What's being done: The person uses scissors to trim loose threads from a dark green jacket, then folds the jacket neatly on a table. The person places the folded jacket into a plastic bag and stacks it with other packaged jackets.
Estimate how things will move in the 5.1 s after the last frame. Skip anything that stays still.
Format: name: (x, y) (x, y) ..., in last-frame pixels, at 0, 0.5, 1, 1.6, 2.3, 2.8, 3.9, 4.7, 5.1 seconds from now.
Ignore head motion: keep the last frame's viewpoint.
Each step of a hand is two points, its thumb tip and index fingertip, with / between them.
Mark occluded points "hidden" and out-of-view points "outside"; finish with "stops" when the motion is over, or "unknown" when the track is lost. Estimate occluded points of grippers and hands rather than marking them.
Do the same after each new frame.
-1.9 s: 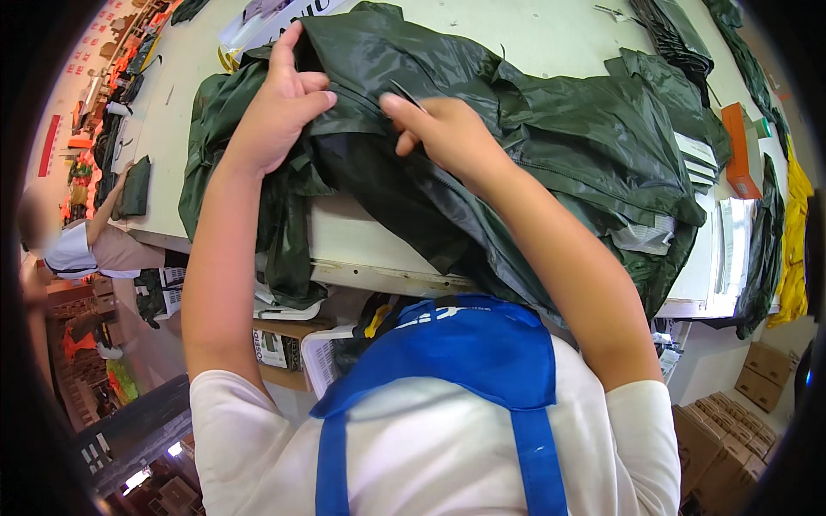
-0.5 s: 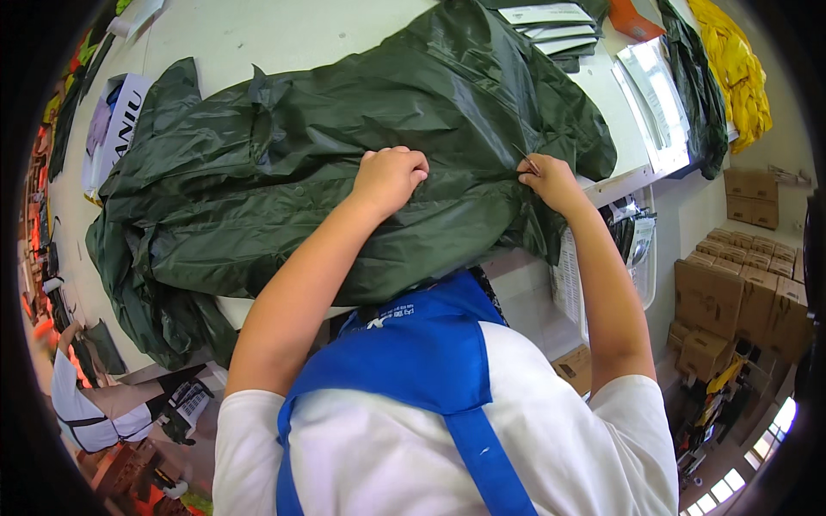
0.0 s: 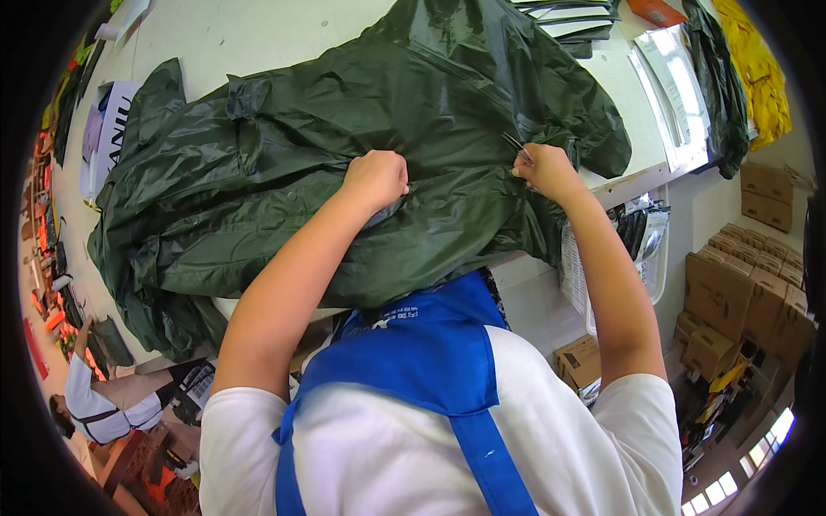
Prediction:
dark green jacket: (368, 161) (382, 178) (370, 168) (364, 171) (343, 197) (294, 233) (245, 279) (235, 283) (224, 299)
small thread scissors: (519, 147) (595, 99) (424, 171) (426, 175) (471, 158) (306, 321) (303, 366) (295, 359) (279, 350)
left hand: (403, 190)/(396, 185) (305, 225)/(302, 221) (315, 228)/(309, 221) (314, 214)/(305, 213) (286, 298)/(279, 292) (284, 322)/(284, 314) (237, 346)/(235, 336) (229, 332)/(221, 328) (237, 342)/(231, 341)
right hand: (518, 173)/(523, 169) (595, 100)/(600, 98) (423, 184)/(425, 176) (429, 188)/(432, 179) (467, 170)/(475, 160) (308, 315)/(286, 316) (301, 352)/(277, 356) (289, 341)/(275, 344) (261, 339)/(253, 338)

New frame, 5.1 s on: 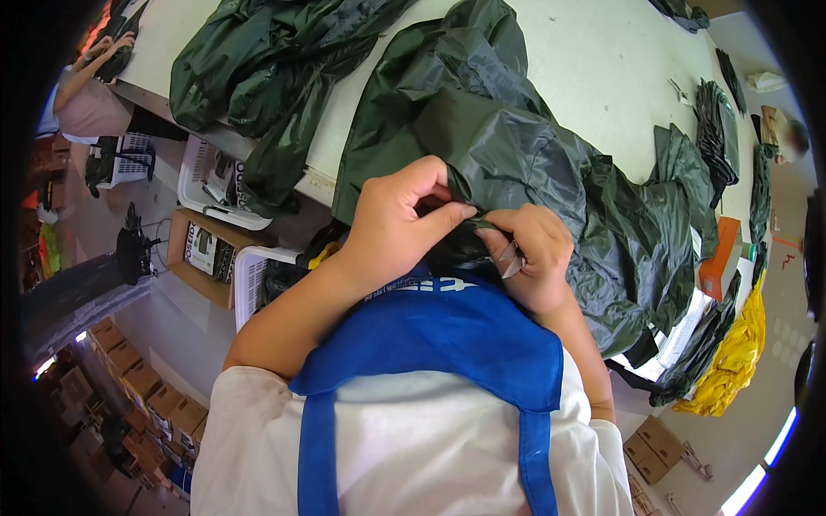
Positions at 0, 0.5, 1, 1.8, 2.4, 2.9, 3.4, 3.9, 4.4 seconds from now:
dark green jacket: (542, 187) (531, 184) (528, 191) (502, 190) (501, 195) (504, 181) (531, 183) (552, 181) (555, 203)
small thread scissors: (511, 262) (562, 245) (601, 287) (465, 140) (503, 134) (594, 101) (598, 130) (601, 172) (647, 155)
left hand: (468, 209)/(457, 199) (445, 210)/(451, 195) (384, 128)/(383, 125) (407, 147)/(424, 132) (418, 147)/(431, 142) (362, 132)/(356, 91) (450, 87)/(463, 84) (496, 113)/(514, 66) (547, 112)/(542, 124)
right hand: (479, 232)/(492, 226) (532, 234)/(537, 237) (583, 291)/(583, 288) (474, 162)/(480, 126) (488, 146)/(506, 110) (558, 108)/(551, 96) (639, 116)/(652, 103) (571, 150)/(567, 137) (587, 167)/(584, 145)

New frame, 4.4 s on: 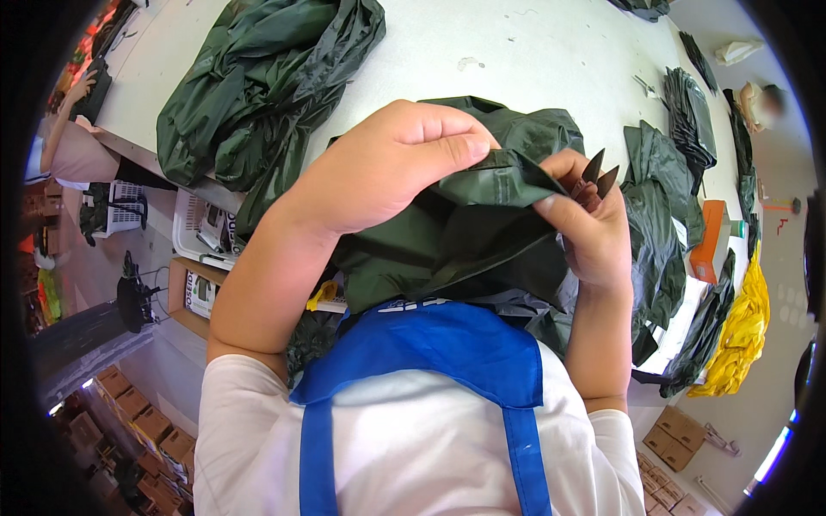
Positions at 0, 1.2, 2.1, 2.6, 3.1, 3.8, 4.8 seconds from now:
dark green jacket: (510, 239) (483, 223) (533, 158) (503, 136) (544, 168) (505, 156) (529, 115)
small thread scissors: (596, 178) hidden (697, 293) (656, 271) (594, 242) (617, 276) hidden
crumpled pile of dark green garments: (258, 90) (259, 46) (248, 55) stops
left hand: (491, 160)/(490, 169) (263, 124)/(260, 98) (299, 97)/(289, 99) (311, 102)/(288, 104) (362, 99)/(359, 84) (337, 147)/(329, 136) unknown
right hand: (538, 200)/(535, 178) (610, 306)/(627, 307) (691, 279)/(687, 269) (657, 260)/(652, 252) (596, 240)/(601, 232) (649, 265)/(637, 254) unknown

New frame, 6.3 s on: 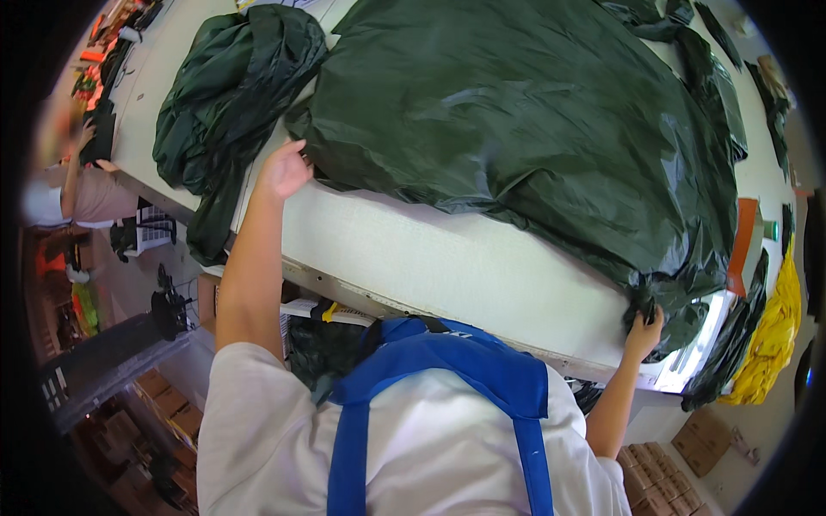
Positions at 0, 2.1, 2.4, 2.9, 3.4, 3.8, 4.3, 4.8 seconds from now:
dark green jacket: (516, 116) (613, 225) (620, 226) (627, 241) (582, 237) (566, 235) (623, 302) (612, 255)
small thread scissors: (649, 313) (719, 260) (714, 282) (704, 318) (693, 349) (695, 340) (697, 327) (699, 312)
left hand: (298, 140)/(310, 125) (429, 281)/(423, 245) (426, 275)/(420, 238) (418, 277)/(422, 239) (545, 317)/(570, 287) (602, 356)/(616, 334) (588, 365)/(619, 349) (604, 329)/(601, 318)
right hand: (644, 313)/(663, 307) (714, 257)/(712, 264) (716, 241)/(704, 244) (729, 262)/(738, 258) (687, 346)/(687, 347) (613, 473)/(611, 475) (685, 484)/(697, 465) (696, 311)/(703, 301)

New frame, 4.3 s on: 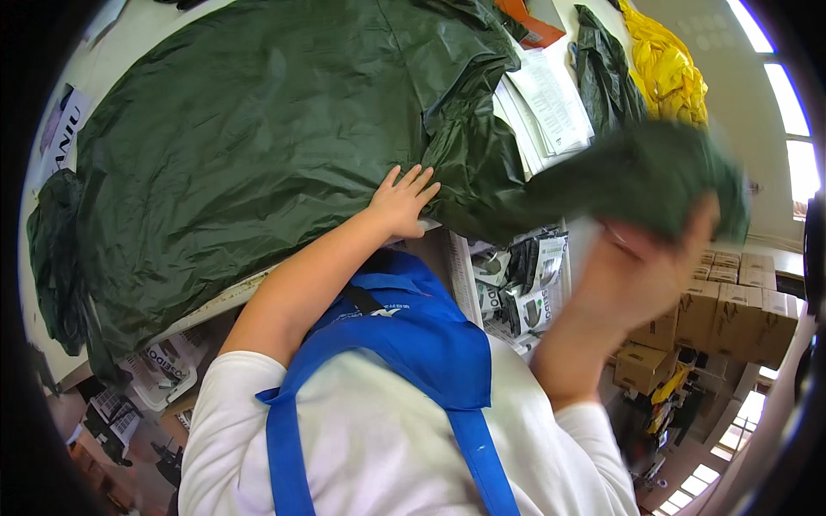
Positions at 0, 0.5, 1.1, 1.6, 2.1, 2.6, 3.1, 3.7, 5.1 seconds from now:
dark green jacket: (290, 135) (303, 115) (291, 147) (235, 180) (245, 166) (279, 136) (250, 198) (205, 218) (233, 188)
small thread scissors: (518, 93) (496, 76) (428, 127) (367, 182) hidden hidden hidden hidden hidden
left hand: (416, 225)/(434, 182) (363, 177)/(364, 171) (216, 257)/(192, 270) (179, 291)/(185, 294) (170, 261)/(160, 246) (148, 289)/(152, 286) (161, 359)/(157, 374) (148, 386)/(146, 387) (189, 239)/(174, 222)
right hand: (651, 237)/(639, 193) (490, 79)/(490, 64) (487, 67)/(492, 66) (368, 180)/(348, 162) (421, 145)/(413, 132) (465, 78)/(475, 82) (439, 195)/(424, 170) (465, 186)/(450, 175) (348, 128)/(342, 101)

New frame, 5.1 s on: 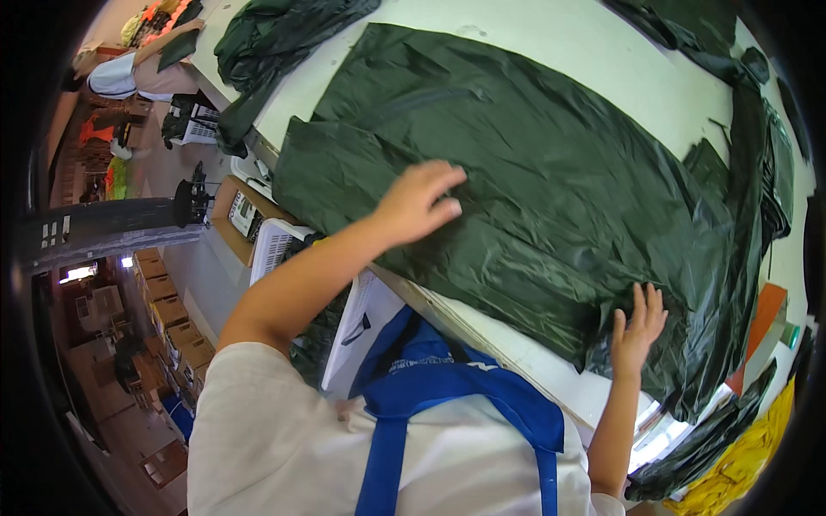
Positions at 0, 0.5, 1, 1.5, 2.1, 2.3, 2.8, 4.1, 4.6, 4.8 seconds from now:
dark green jacket: (516, 206) (488, 178) (513, 173) (569, 215) (581, 248) (573, 239) (586, 247) (583, 253) (597, 263) (558, 234)
left hand: (448, 199)/(454, 167) (371, 42)/(365, 46) (442, 62)/(447, 36) (547, 276)/(584, 259) (507, 317)/(509, 316) (554, 340)/(594, 319) (604, 324)/(641, 298) (674, 241)/(676, 225) (677, 226)/(686, 210) (622, 165)/(636, 129)

